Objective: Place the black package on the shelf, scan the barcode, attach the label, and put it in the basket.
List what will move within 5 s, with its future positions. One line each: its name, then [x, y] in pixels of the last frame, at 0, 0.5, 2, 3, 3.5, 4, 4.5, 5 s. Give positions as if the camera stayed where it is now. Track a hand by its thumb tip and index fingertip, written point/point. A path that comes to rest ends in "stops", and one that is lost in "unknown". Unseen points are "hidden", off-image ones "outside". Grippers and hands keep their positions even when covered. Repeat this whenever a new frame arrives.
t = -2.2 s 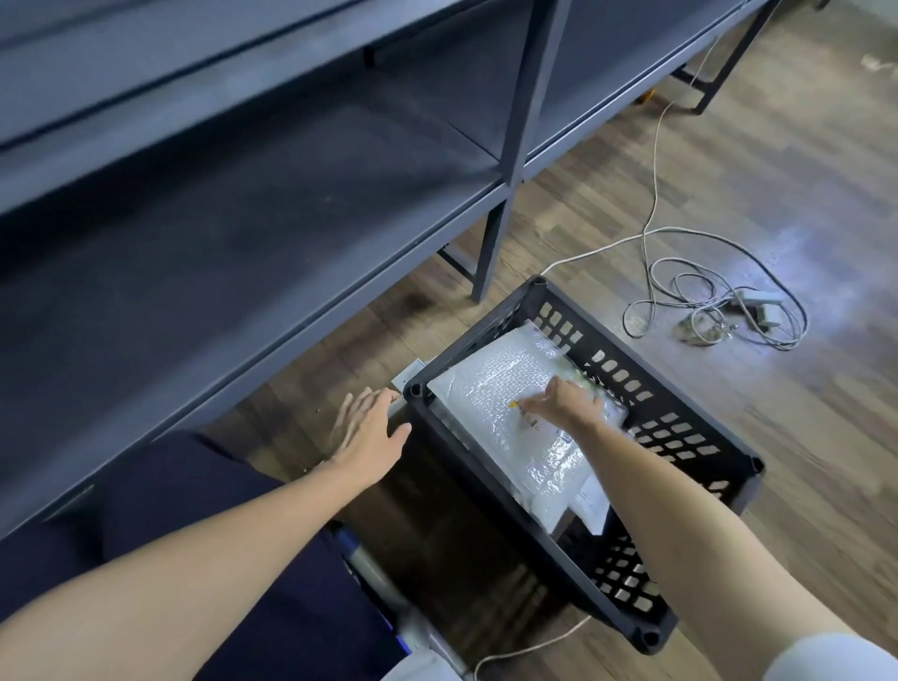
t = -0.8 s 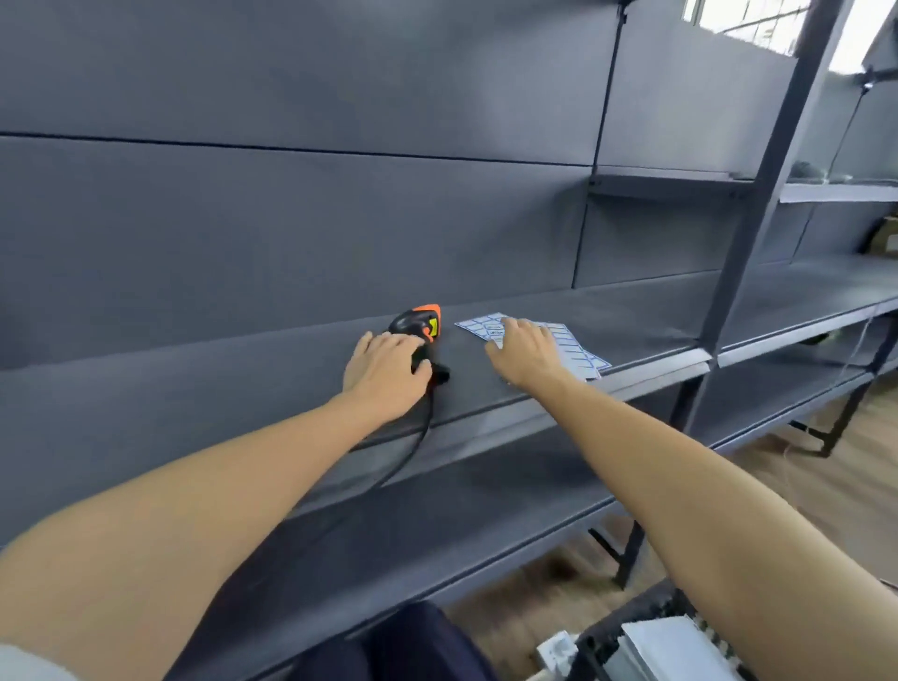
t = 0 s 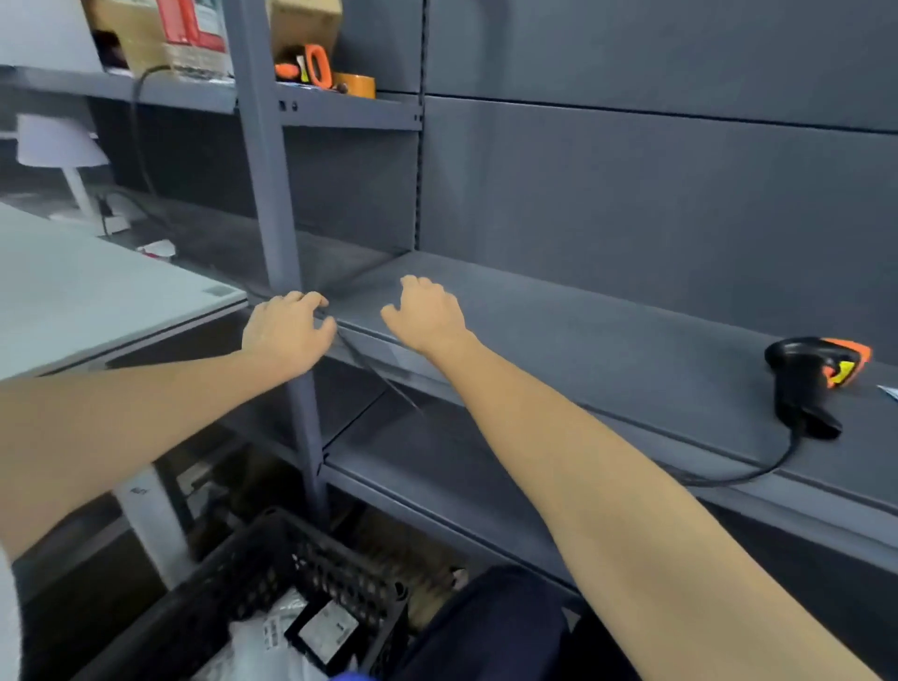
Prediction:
black package: [327, 632] [327, 632] [321, 621] [273, 601] [232, 475] [268, 270] [519, 261] [648, 312]
black and orange barcode scanner: [811, 379] [811, 379] [811, 379] [811, 379] [811, 379] [811, 379] [811, 379] [818, 357]
left hand: [327, 314]/[320, 299] [251, 507]/[246, 496] [316, 655]/[302, 645] [243, 651]/[251, 618] [195, 528]/[200, 484] [233, 327]/[232, 281] [480, 303]/[489, 267] [610, 343]/[616, 308]
right hand: [395, 303]/[406, 288] [304, 477]/[308, 461] [327, 638]/[338, 623] [307, 588]/[315, 573] [291, 458]/[301, 440] [376, 289]/[381, 279] [623, 282]/[629, 275] [774, 358]/[812, 348]

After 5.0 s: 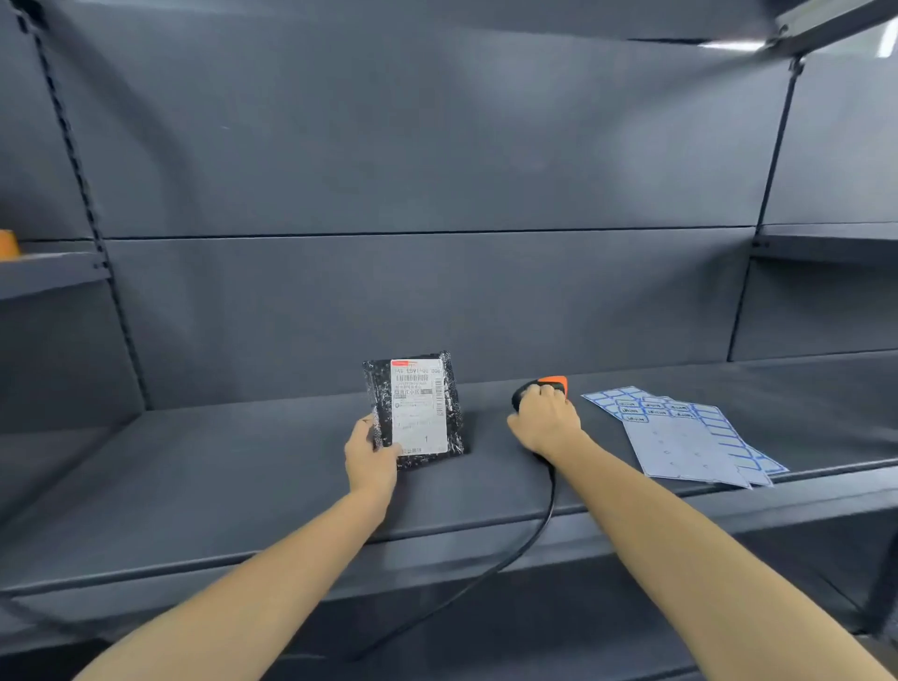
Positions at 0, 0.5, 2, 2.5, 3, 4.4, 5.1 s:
black package: [417, 409] [415, 403] [416, 408] [443, 457] [442, 463] [438, 469] [438, 469]
black and orange barcode scanner: [542, 399] [541, 403] [507, 408] [514, 418] [514, 426] stops
partly used label sheet: [676, 442] [676, 442] [676, 442] [676, 442] [676, 442] [455, 463] [440, 480]
left hand: [396, 450]/[389, 414] [391, 448]/[390, 410] [394, 443]/[378, 402] [416, 458]/[401, 418] [425, 476]/[419, 454] [397, 405]/[414, 411] [390, 421]/[404, 421]
right hand: [518, 412]/[536, 393] [531, 424]/[542, 414] [495, 412]/[507, 411] [511, 435]/[530, 435] [546, 404]/[570, 410] [470, 448]/[477, 411] [409, 435]/[403, 413]

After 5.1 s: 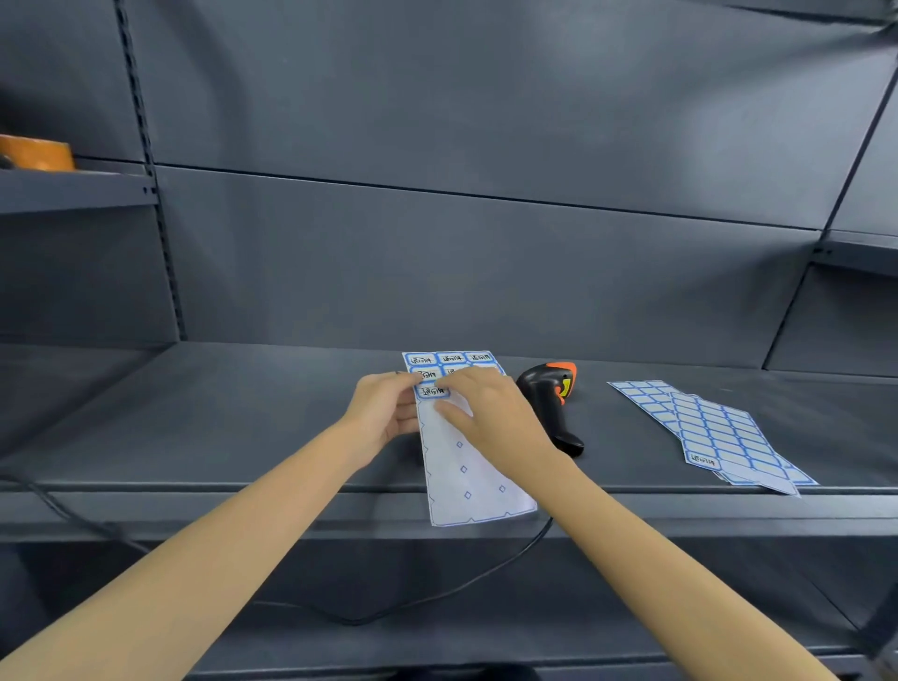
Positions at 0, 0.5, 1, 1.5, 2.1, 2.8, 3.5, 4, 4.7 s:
black package: [470, 430] [470, 430] [470, 430] [470, 430] [470, 430] [472, 429] [467, 395] [610, 373] outside
partly used label sheet: [466, 442] [475, 451] [405, 428] [376, 435] [413, 402] [692, 423] [684, 437] [693, 456] [693, 456]
small blue-bordered sticker: [434, 390] [443, 391] [488, 377] [469, 422] [475, 423] [476, 423] [475, 397] [616, 384] outside
left hand: [421, 380]/[434, 381] [426, 384]/[442, 387] [355, 380]/[366, 374] [324, 386]/[337, 375] [366, 359]/[380, 352] [450, 422]/[422, 402] [441, 403]/[422, 363] [565, 371]/[557, 344] outside/[812, 647]
right hand: [440, 395]/[435, 373] [443, 394]/[435, 396] [485, 372]/[487, 378] [474, 419]/[467, 422] [471, 347]/[464, 363] [716, 404]/[742, 397] [669, 412]/[685, 397] [761, 436]/[779, 413] outside

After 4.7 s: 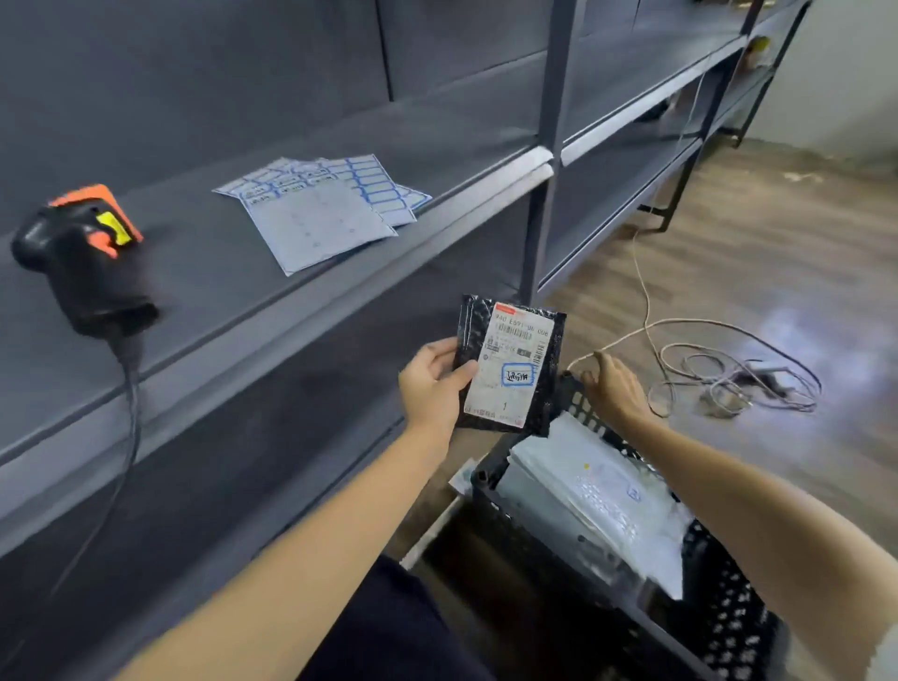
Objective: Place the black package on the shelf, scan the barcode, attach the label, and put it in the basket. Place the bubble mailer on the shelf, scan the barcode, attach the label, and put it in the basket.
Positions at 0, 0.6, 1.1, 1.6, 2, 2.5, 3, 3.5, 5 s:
black package: [509, 365] [530, 464] [548, 498] [547, 505] [550, 513] [550, 513] hidden hidden hidden
small blue-bordered sticker: [518, 375] [541, 471] [556, 505] hidden hidden hidden hidden hidden hidden
left hand: [471, 372]/[462, 346] [497, 475]/[488, 466] [469, 472]/[467, 463] [466, 472]/[462, 462] [493, 462]/[486, 437] [447, 309]/[447, 268] outside unknown
right hand: [589, 376]/[597, 360] [550, 460]/[543, 449] [554, 482]/[553, 472] [569, 473]/[566, 468] [535, 447]/[545, 424] [491, 273]/[505, 249] [25, 184]/[60, 152] outside outside

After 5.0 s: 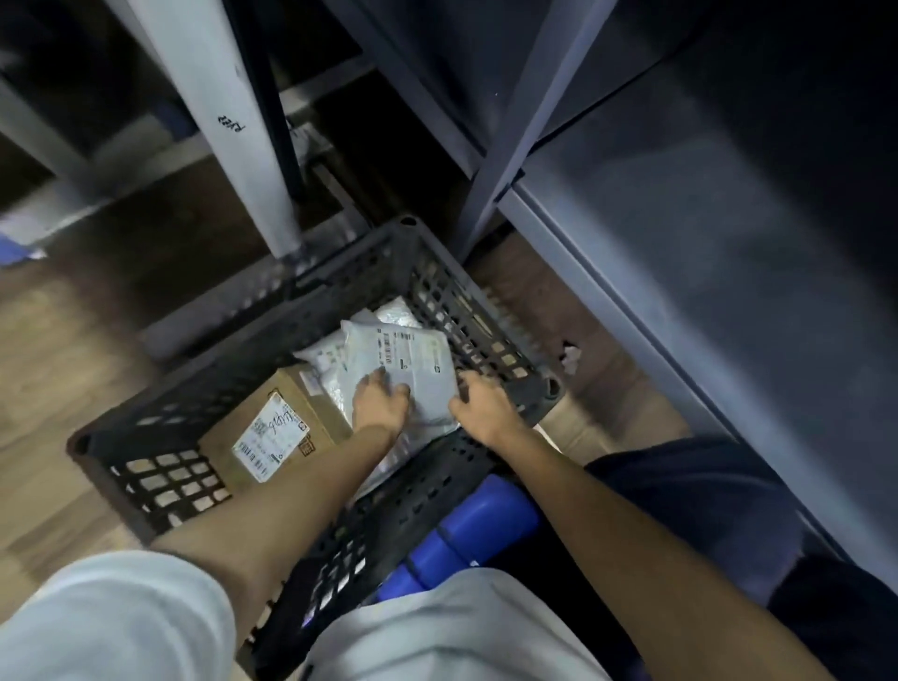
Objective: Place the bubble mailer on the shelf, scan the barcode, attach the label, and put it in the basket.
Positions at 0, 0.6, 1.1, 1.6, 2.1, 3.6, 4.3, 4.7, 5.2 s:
white bubble mailer with printed barcodes: [401, 368] [404, 380] [416, 382] [407, 384] [383, 355] hidden hidden hidden hidden
left hand: [400, 383]/[378, 367] [403, 395]/[360, 390] [414, 409]/[373, 385] [374, 407]/[348, 374] [330, 391]/[318, 356] unknown
right hand: [451, 398]/[460, 376] [452, 392]/[459, 371] [451, 392]/[459, 373] [463, 393]/[471, 380] [496, 362]/[508, 318] unknown

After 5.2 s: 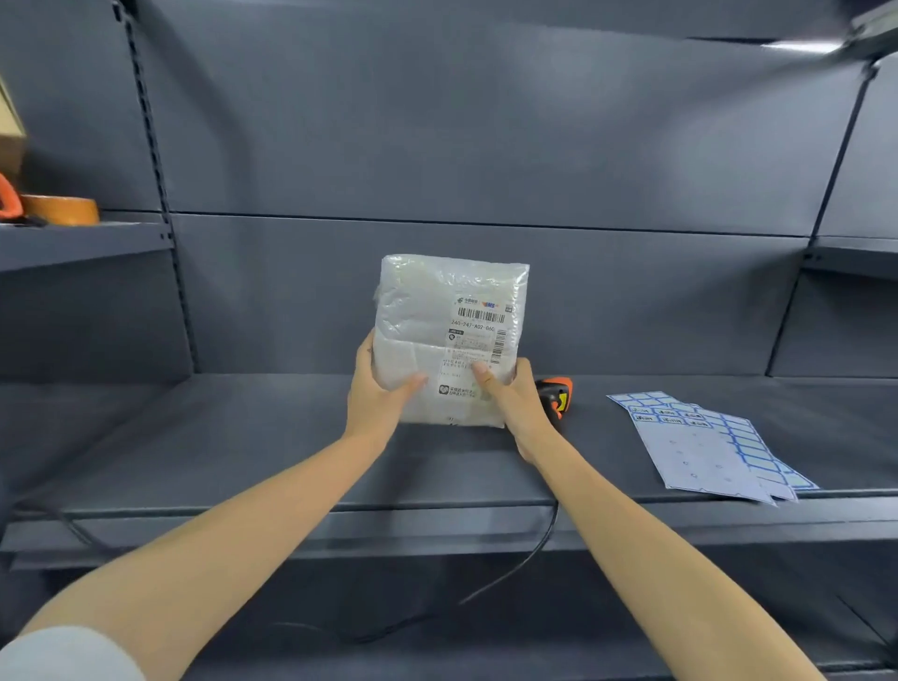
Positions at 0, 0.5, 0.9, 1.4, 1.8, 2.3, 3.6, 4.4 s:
black and orange barcode scanner: [553, 400] [541, 425] [546, 405] [495, 407] [496, 404] [535, 396] [516, 388] [516, 388]
partly used label sheet: [695, 452] [695, 452] [695, 452] [695, 452] [695, 452] [695, 452] [695, 446] [462, 398]
white bubble mailer with printed barcodes: [449, 338] [435, 370] [434, 371] [432, 371] [430, 372] [432, 371] [417, 439] [374, 431]
left hand: [430, 378]/[386, 335] [424, 389]/[385, 358] [423, 388]/[389, 366] [420, 392]/[389, 370] [419, 393]/[391, 372] [419, 393]/[388, 372] [395, 425]/[351, 406] [431, 345]/[461, 356]
right hand: [474, 362]/[490, 363] [526, 380]/[549, 369] [532, 419]/[564, 403] [475, 409]/[489, 401] [477, 413]/[488, 413] [523, 399]/[530, 394] [697, 448]/[735, 449] [495, 397]/[506, 373]

